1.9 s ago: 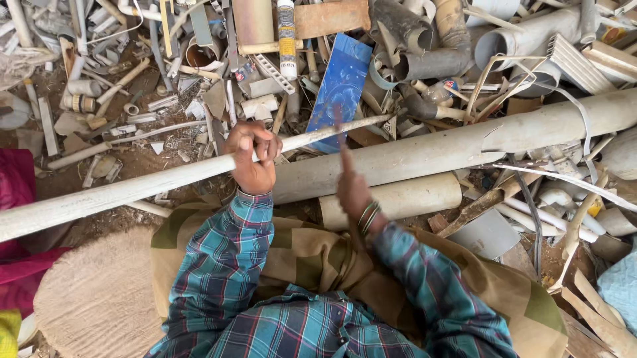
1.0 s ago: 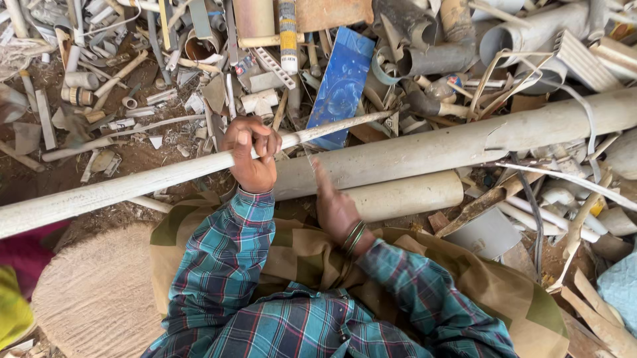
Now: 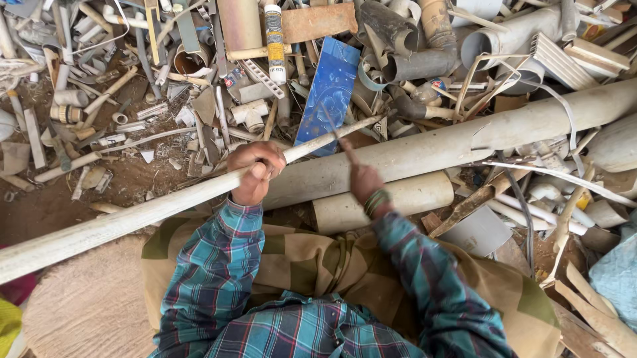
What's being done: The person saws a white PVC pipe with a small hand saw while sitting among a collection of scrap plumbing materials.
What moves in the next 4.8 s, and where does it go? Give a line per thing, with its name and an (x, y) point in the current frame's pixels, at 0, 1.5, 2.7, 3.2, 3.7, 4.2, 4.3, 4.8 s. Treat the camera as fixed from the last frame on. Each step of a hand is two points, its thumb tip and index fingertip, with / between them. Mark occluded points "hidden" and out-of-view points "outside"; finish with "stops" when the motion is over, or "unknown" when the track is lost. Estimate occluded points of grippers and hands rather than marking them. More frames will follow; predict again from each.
long thin white PVC pipe: (191, 196) (231, 181) (195, 196) (194, 190) (191, 184) (190, 177) (192, 176) (192, 185)
small red hand saw blade: (335, 131) (316, 158) (328, 141) (316, 145) (331, 149) (344, 152) (337, 153) (296, 159)
left hand: (258, 169)/(277, 166) (260, 162)/(275, 157) (263, 159)/(281, 156) (253, 148)/(270, 151) (231, 141)/(245, 144) (228, 140)/(243, 144) (231, 138)/(246, 143) (255, 152)/(270, 153)
right hand: (352, 168)/(346, 138) (323, 190)/(329, 163) (337, 177)/(334, 171) (328, 181)/(325, 174) (344, 177)/(345, 169) (342, 176)/(340, 170) (324, 185)/(322, 179) (316, 195)/(312, 186)

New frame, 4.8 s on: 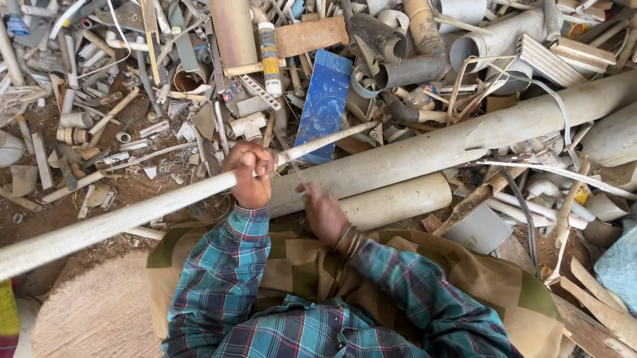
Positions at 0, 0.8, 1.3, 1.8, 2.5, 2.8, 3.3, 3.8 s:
long thin white PVC pipe: (191, 194) (185, 193) (193, 211) (208, 215) (193, 196) (192, 201) (188, 191) (186, 193)
small red hand saw blade: (295, 167) (296, 164) (314, 154) (343, 149) (302, 147) (299, 153) (294, 163) (308, 153)
left hand: (251, 160)/(265, 161) (249, 156)/(265, 157) (271, 176)/(282, 178) (284, 186)/(291, 188) (265, 159)/(276, 165) (246, 152)/(259, 158) (227, 149)/(241, 155) (229, 149)/(243, 156)
right hand: (315, 201)/(311, 193) (316, 194)/(311, 187) (330, 187)/(327, 183) (350, 169)/(346, 166) (323, 186)/(317, 182) (327, 186)/(321, 179) (316, 203)/(310, 197) (319, 180)/(311, 190)

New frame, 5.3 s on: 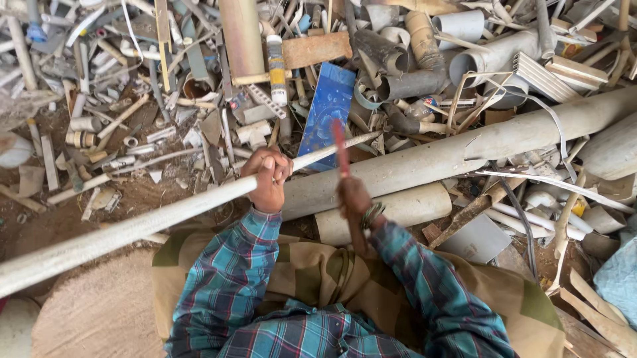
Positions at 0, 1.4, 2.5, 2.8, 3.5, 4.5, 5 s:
long thin white PVC pipe: (197, 203) (188, 193) (193, 179) (195, 181) (186, 175) (189, 188) (198, 186)
small red hand saw blade: (342, 156) (338, 158) (326, 161) (287, 175) (340, 162) (332, 160) (298, 178)
left hand: (269, 157)/(282, 164) (246, 148)/(259, 155) (219, 149)/(229, 151) (220, 149)/(227, 151) (217, 147)/(216, 146) (222, 150)/(238, 149) (215, 152)/(230, 153)
right hand: (341, 176)/(336, 190) (339, 182)/(337, 194) (328, 181)/(327, 200) (307, 202)/(308, 213) (343, 176)/(337, 186) (334, 190)/(335, 192) (319, 210)/(320, 205)

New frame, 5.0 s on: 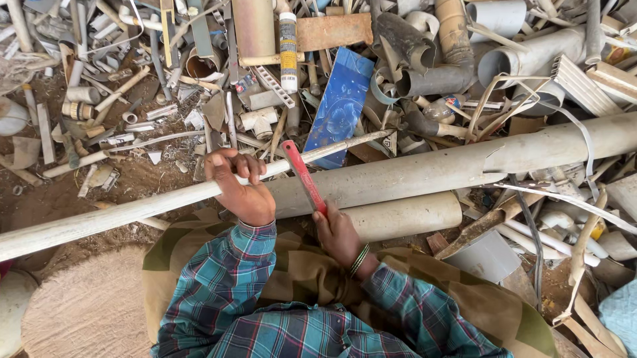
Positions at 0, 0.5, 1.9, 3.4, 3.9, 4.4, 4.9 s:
long thin white PVC pipe: (197, 193) (200, 201) (204, 197) (210, 190) (273, 175) (256, 148) (253, 148)
small red hand saw blade: (305, 179) (310, 174) (360, 156) (311, 172) (299, 170) (294, 141) (328, 147)
left hand: (217, 158)/(233, 159) (225, 163)/(241, 164) (246, 163)/(263, 166) (217, 159)/(226, 161) (228, 168)/(241, 168) (172, 174)/(184, 181) (151, 175)/(159, 179)
right hand: (324, 215)/(326, 209) (326, 206)/(331, 195) (363, 176)/(360, 183) (327, 200)/(324, 201) (315, 200)/(320, 195) (306, 189)/(305, 174) (321, 191)/(320, 185)

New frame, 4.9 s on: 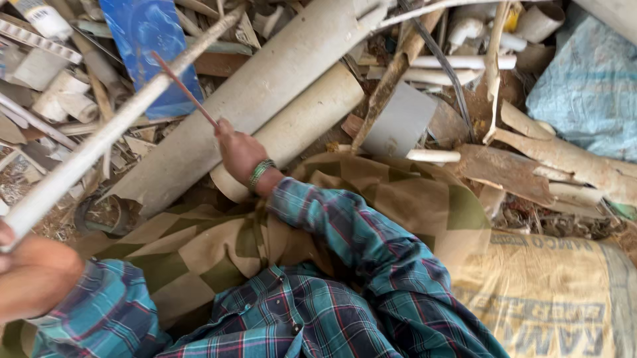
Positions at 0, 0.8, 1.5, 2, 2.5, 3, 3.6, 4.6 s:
long thin white PVC pipe: (95, 146) (121, 170) (109, 175) (129, 183) (123, 178) (80, 231) (110, 229) (202, 118)
small red hand saw blade: (187, 92) (196, 96) (125, 211) (180, 137) (218, 86) (214, 111) (208, 143) (207, 120)
left hand: outside outside/(18, 334) (80, 328)/(49, 339) (98, 313)/(66, 330) (95, 305)/(64, 317) (49, 291)/(67, 264) (142, 203)/(167, 181) (165, 208)/(165, 209)
right hand: (215, 146)/(210, 140) (232, 150)/(225, 140) (206, 199)/(185, 185) (248, 145)/(232, 125) (246, 126)/(242, 121) (231, 141)/(220, 128) (235, 163)/(229, 155) (242, 149)/(224, 126)

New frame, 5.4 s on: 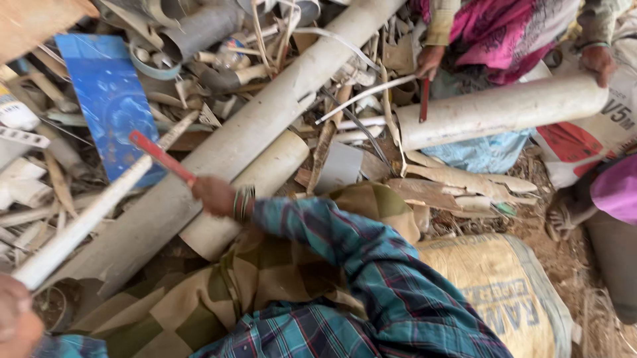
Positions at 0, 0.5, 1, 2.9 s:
long thin white PVC pipe: (99, 207) (9, 293) outside hidden
small red hand saw blade: (164, 159) (102, 215) (116, 214) hidden
left hand: (20, 312)/(17, 321) outside outside unknown
right hand: (182, 183)/(189, 201) (159, 233)/(177, 244) (173, 221)/(175, 218) (178, 209)/(163, 195)

